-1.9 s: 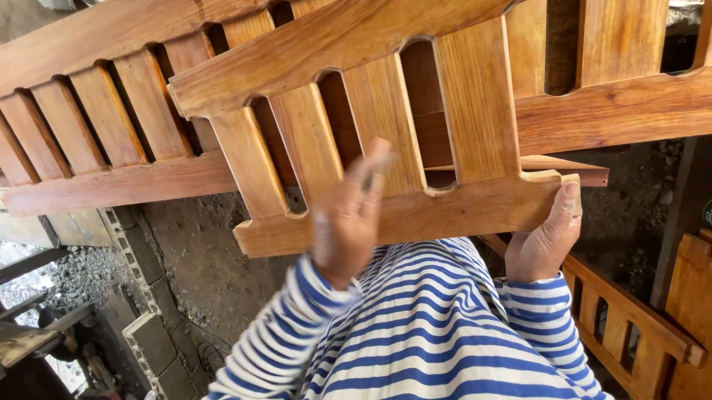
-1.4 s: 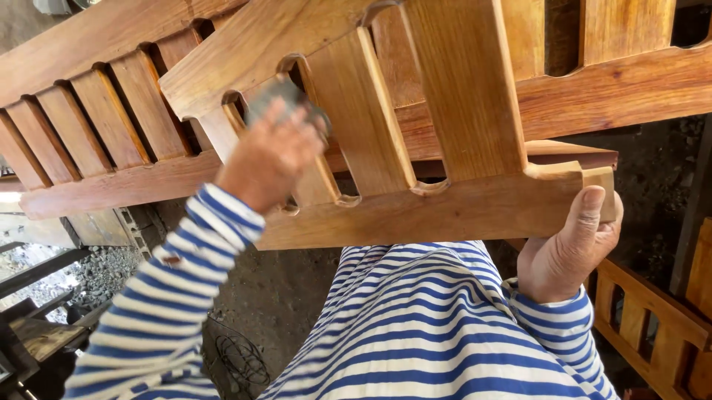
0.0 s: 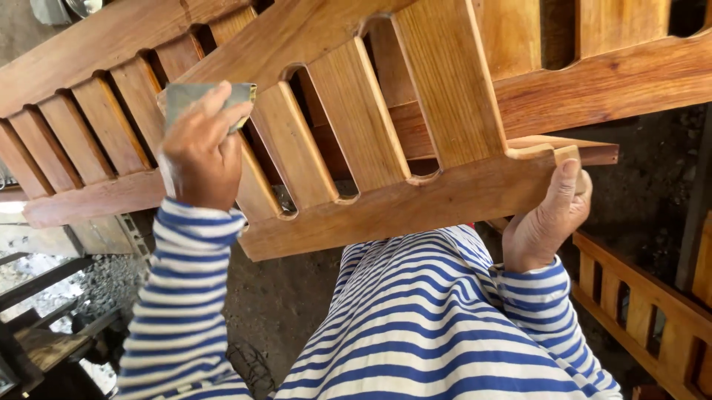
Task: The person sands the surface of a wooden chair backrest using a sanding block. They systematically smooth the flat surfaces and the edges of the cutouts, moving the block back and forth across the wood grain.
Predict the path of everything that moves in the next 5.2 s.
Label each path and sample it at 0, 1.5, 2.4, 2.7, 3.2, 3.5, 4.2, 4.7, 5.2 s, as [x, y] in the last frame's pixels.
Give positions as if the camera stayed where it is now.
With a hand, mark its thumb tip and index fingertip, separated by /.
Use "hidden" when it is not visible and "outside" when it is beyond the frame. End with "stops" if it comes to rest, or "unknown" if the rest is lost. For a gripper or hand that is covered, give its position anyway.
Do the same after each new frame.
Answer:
small slatted wooden chair backrest: [345, 122] [339, 117] [342, 123] [343, 122] [343, 122] [343, 122] [343, 133] [342, 125] [316, 128]
gray sanding block: [209, 106] [425, 71] [437, 103] [397, 15] [364, 72] [224, 189] [241, 208] [202, 191] [261, 138]
left hand: [223, 122]/[243, 106] [439, 105]/[454, 72] [434, 125]/[461, 105] [419, 45]/[424, 16] [356, 82]/[359, 78] [188, 193]/[185, 183] [216, 200]/[225, 205] [196, 192]/[196, 181] [279, 158]/[276, 133]
right hand: [576, 163]/[555, 168] [541, 165]/[522, 180] [545, 165]/[534, 186] [690, 192]/[597, 146] outside/[634, 151] [598, 175]/[588, 169] [574, 141]/[564, 169] [556, 170]/[547, 177] [513, 190]/[503, 195]

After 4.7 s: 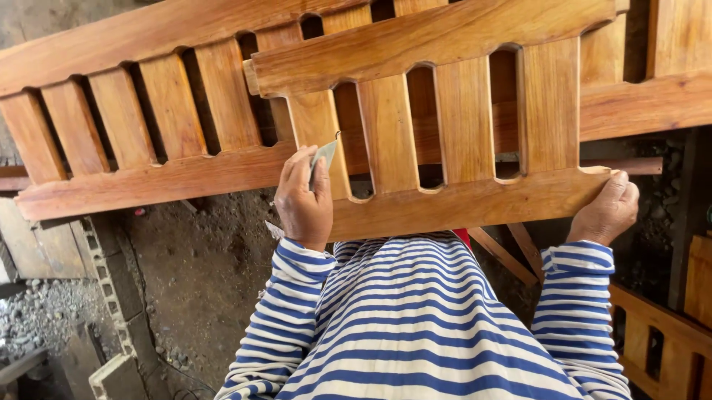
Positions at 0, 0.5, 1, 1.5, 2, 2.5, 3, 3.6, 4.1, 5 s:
small slatted wooden chair backrest: [425, 124] [407, 122] [418, 111] [418, 114] [420, 116] [419, 113] [419, 113] [397, 122] [395, 127] [385, 120]
gray sanding block: [323, 160] [368, 122] [365, 171] [421, 164] [448, 109] [454, 70] [491, 117] [529, 156] [522, 122] [506, 175]
left hand: [319, 160]/[316, 151] [378, 144]/[389, 117] [380, 189]/[385, 166] [440, 185]/[445, 159] [463, 126]/[473, 101] [474, 88]/[478, 65] [477, 104]/[473, 91] [370, 107]/[346, 73] [374, 112]/[352, 78] [375, 111]/[354, 78]
right hand: [626, 175]/[609, 184] [593, 189]/[575, 197] [549, 111]/[569, 87] [542, 106]/[566, 76] [546, 102]/[567, 74] [547, 102]/[568, 73] [492, 141]/[496, 116] [507, 181]/[525, 146] [516, 141]/[520, 121] [500, 186]/[500, 170]

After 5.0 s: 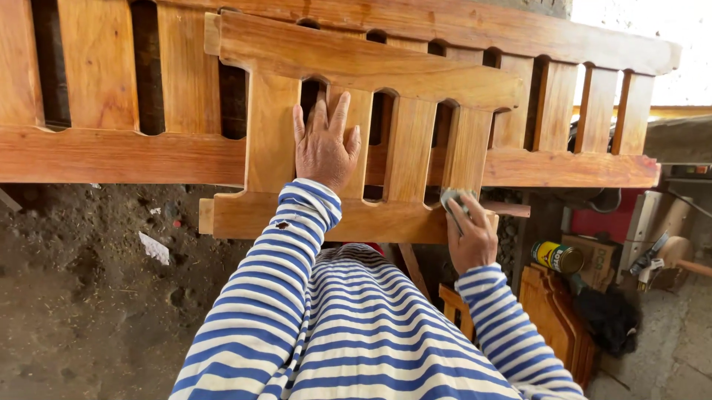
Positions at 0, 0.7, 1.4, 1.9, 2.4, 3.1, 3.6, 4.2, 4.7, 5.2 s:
gray sanding block: [454, 203] [451, 165] [451, 180] [484, 131] [480, 153] [468, 221] [482, 225] [456, 223] [378, 225] [347, 213]
left hand: [356, 128]/[344, 93] [356, 129]/[346, 95] [356, 130]/[347, 96] [354, 131]/[347, 97] [353, 129]/[347, 97] [353, 125]/[349, 94] [352, 124]/[349, 94] [350, 125]/[347, 95] [269, 172]/[259, 143] [230, 194]/[227, 168]
right hand: [449, 212]/[450, 199] [445, 178]/[442, 163] [443, 193]/[443, 180] [476, 144]/[482, 131] [470, 167]/[476, 156] [457, 231]/[456, 223] [476, 237]/[475, 228] [449, 236]/[445, 230] [372, 247]/[366, 239] [347, 236]/[336, 228]

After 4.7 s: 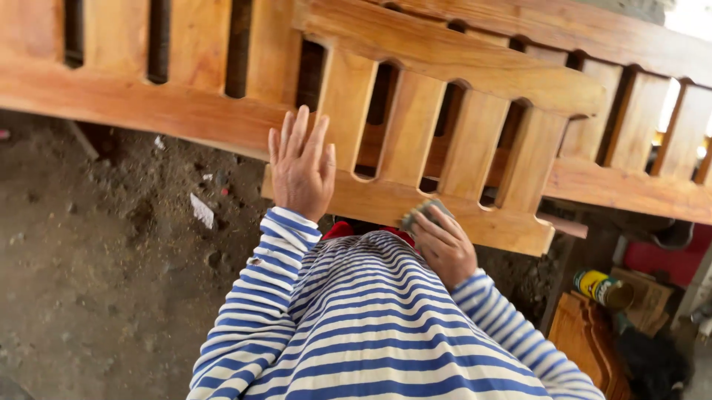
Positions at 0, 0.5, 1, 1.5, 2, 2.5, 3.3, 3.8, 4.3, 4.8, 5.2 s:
small slatted wooden chair backrest: [434, 133] [432, 132] [435, 136] [443, 134] [450, 135] [451, 136] [444, 135] [439, 131] [439, 131] [427, 131] [424, 130]
gray sanding block: [425, 217] [396, 200] [352, 184] [409, 203] [293, 177] [374, 195] [494, 224] [520, 198] [485, 183] [414, 48] [512, 87]
left hand: [330, 147]/[326, 117] [292, 162]/[292, 138] [251, 162]/[265, 128] [261, 160]/[284, 185] [244, 158]/[282, 161] [264, 153]/[285, 164] [267, 157]/[278, 164] [348, 150]/[346, 143] [479, 163]/[472, 134] [404, 65]/[417, 39] [519, 113]/[532, 96]
right hand: [415, 238]/[410, 229] [392, 222]/[383, 213] [347, 206]/[338, 197] [405, 225]/[399, 217] [287, 202]/[277, 195] [370, 219]/[361, 211] [485, 236]/[482, 232] [549, 198]/[546, 196] [511, 181]/[505, 176] [544, 124]/[587, 102] [523, 131]/[574, 102]

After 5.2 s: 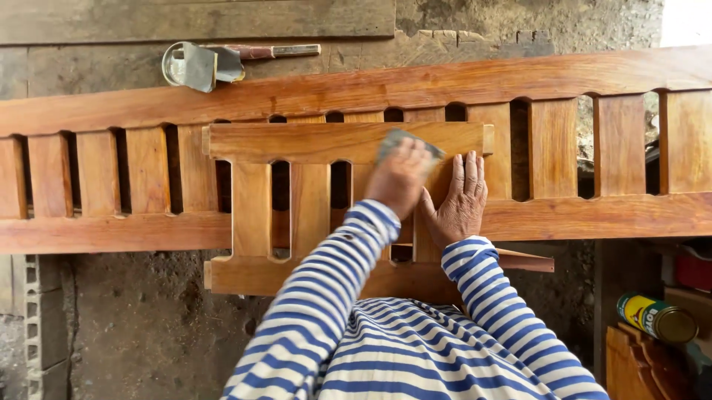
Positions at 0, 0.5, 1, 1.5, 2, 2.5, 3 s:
gray sanding block: [409, 151] [262, 150] [392, 125] [343, 133] [298, 132] [231, 137] [234, 139]
left hand: [425, 171]/[431, 155] [283, 157]/[276, 146] [406, 150]/[413, 132] [362, 150]/[361, 134] [305, 155]/[314, 141] [252, 143]/[249, 129] [254, 149]/[252, 131]
right hand: [421, 192]/[458, 156] [417, 189]/[460, 151] [414, 192]/[452, 171] [414, 189]/[453, 160] [417, 187]/[456, 159] [382, 196]/[400, 174] [351, 232]/[387, 206]

